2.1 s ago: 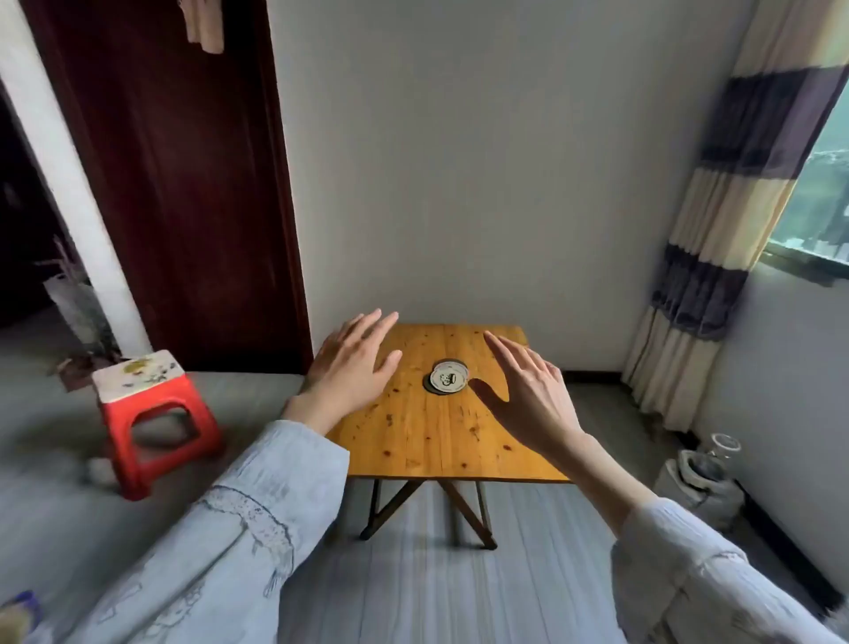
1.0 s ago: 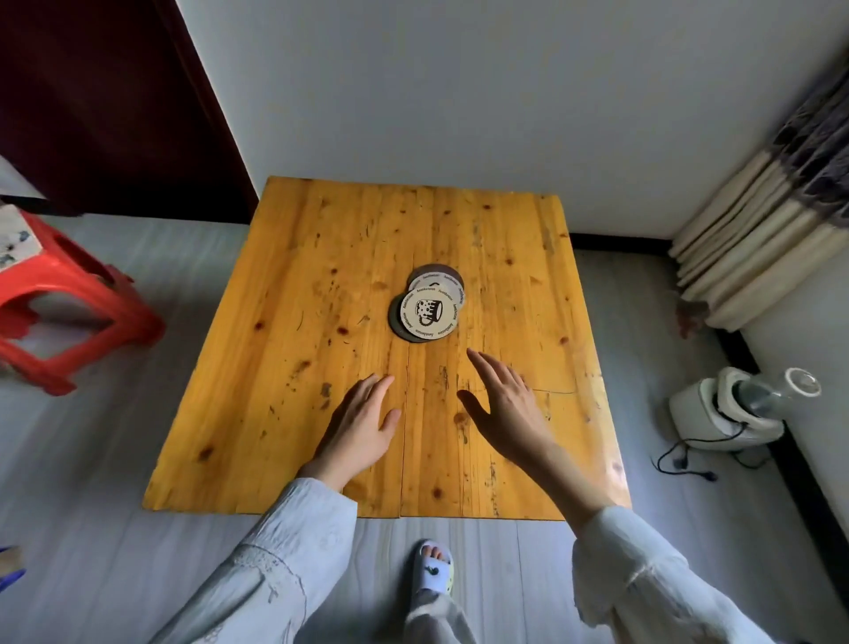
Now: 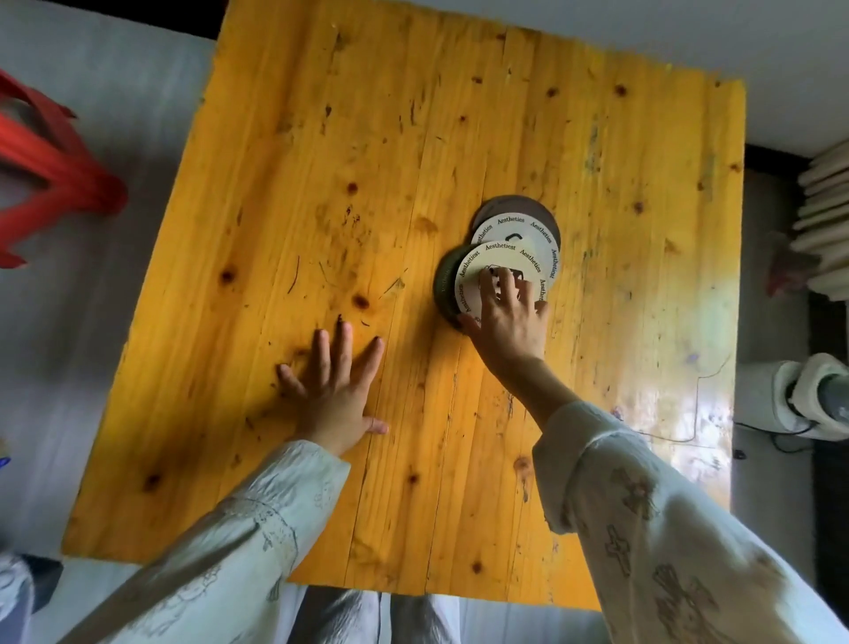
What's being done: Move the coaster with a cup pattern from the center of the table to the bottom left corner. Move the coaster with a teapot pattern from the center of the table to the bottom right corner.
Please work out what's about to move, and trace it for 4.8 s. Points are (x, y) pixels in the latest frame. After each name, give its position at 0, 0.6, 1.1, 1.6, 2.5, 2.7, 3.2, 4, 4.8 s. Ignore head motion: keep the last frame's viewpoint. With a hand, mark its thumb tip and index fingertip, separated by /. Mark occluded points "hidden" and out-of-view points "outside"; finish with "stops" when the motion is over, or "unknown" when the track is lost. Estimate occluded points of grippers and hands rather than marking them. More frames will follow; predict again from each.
cream coaster with mug pattern: (499, 280) (478, 350) (454, 475) (459, 481) (445, 512) (439, 529) stops
left hand: (390, 425)/(379, 335) (387, 422)/(378, 338) (395, 511)/(393, 460) (417, 494)/(434, 425) (398, 523)/(408, 465) (389, 542)/(401, 486) (388, 532)/(401, 485) (634, 555)/(636, 520) outside
right hand: (463, 317)/(490, 270) (478, 388)/(474, 357) (460, 549)/(451, 516) (511, 506)/(499, 482) (508, 522)/(487, 492) (506, 535)/(484, 505) (499, 538)/(479, 544) (769, 603)/(723, 582) outside

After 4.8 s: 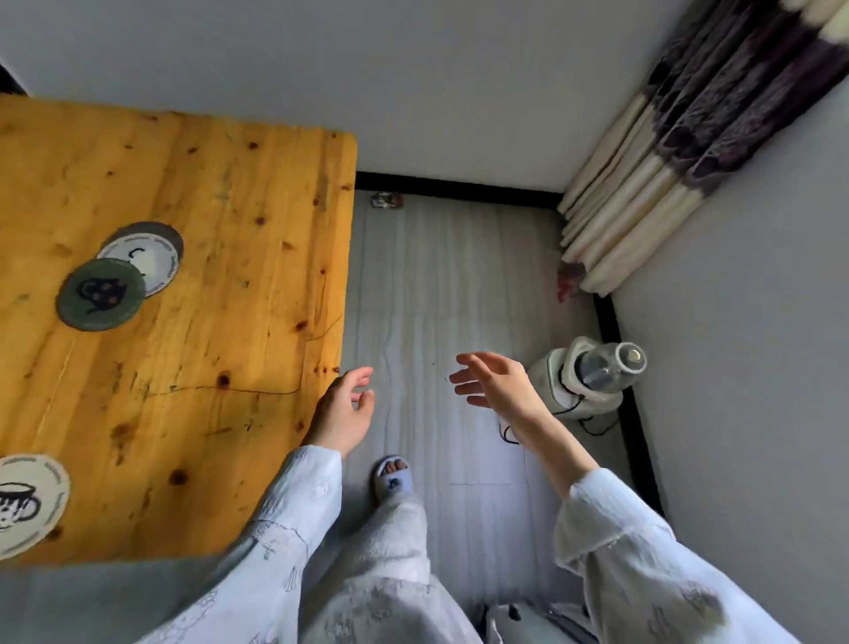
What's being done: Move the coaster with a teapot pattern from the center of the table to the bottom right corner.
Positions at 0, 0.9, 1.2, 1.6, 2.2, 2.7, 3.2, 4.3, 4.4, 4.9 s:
green coaster with dotted teapot: (101, 293) (101, 293) (101, 293) (100, 296) (125, 292) (271, 302) (291, 290) (314, 292) stops
left hand: (367, 389)/(371, 369) (231, 345)/(201, 342) (243, 347)/(180, 350) (242, 360)/(148, 352) (240, 358)/(140, 352) (222, 351)/(188, 343) (274, 302)/(256, 291) (301, 311)/(284, 302) (294, 309)/(280, 302) (228, 342)/(149, 322)
right hand: (466, 360)/(450, 362) (265, 250)/(263, 266) (210, 248)/(206, 255) (116, 279)/(107, 260) (152, 264)/(138, 262) (280, 266)/(266, 275) (290, 247)/(273, 248) (312, 245)/(305, 252) (307, 244)/(302, 248) (200, 250)/(198, 252)

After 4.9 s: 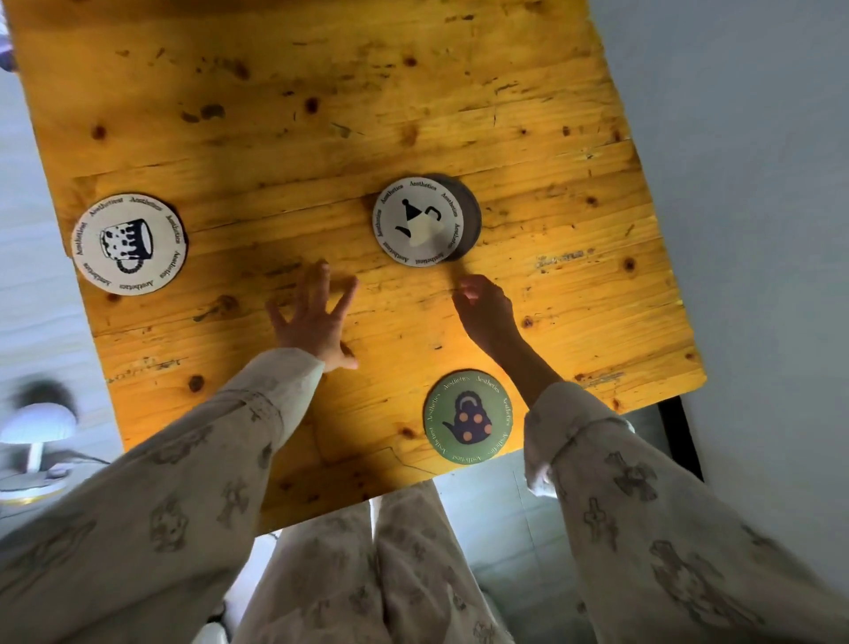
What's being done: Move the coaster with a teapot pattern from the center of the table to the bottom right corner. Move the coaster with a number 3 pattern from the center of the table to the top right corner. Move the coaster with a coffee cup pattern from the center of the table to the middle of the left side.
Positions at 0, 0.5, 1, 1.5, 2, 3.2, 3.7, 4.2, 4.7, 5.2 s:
white coaster with pale teapot: (418, 222) (413, 212) (460, 219) (561, 204) (577, 175) (595, 143) stops
left hand: (361, 363)/(355, 274) (357, 367)/(350, 274) (394, 304)/(390, 254) (537, 254)/(542, 198) (561, 211)/(559, 169) (575, 175)/(582, 133) (557, 210)/(549, 171) (312, 354)/(306, 318) (116, 400)/(128, 355) outside
right hand: (458, 295)/(459, 283) (431, 257)/(439, 254) (494, 236)/(495, 228) (599, 205)/(588, 200) (612, 230)/(613, 204) (611, 230)/(613, 201) (600, 232)/(595, 212) (376, 323)/(375, 302) (201, 382)/(215, 348) outside

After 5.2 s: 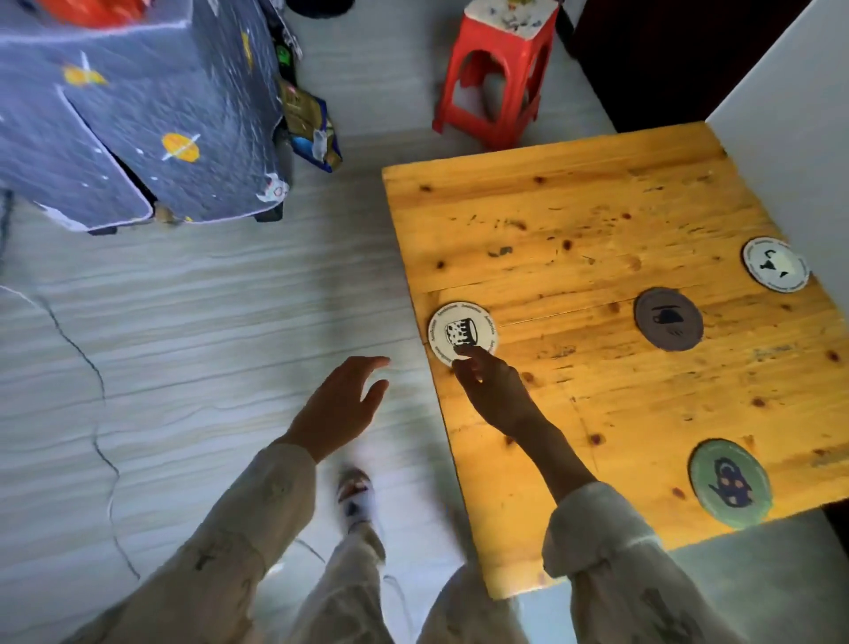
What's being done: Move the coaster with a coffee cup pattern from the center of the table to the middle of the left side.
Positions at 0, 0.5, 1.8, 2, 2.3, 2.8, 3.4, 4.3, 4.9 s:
brown coaster with coffee cup: (667, 319) (667, 319) (667, 319) (667, 319) (667, 319) (669, 319) (635, 279) (553, 192) (563, 181)
left hand: (383, 380)/(386, 355) (311, 259)/(321, 242) (487, 31)/(500, 39) (523, 57)/(536, 70) (563, 128)/(587, 139) (556, 203)/(610, 202) (556, 203)/(610, 204) (538, 153)/(567, 154) (547, 149)/(576, 150)
right hand: (455, 365)/(451, 349) (393, 272)/(398, 262) (509, 66)/(517, 81) (534, 93)/(541, 110) (582, 179)/(593, 198) (638, 284)/(669, 313) (614, 259)/(625, 272) (558, 193)/(565, 213) (567, 179)/(570, 202)

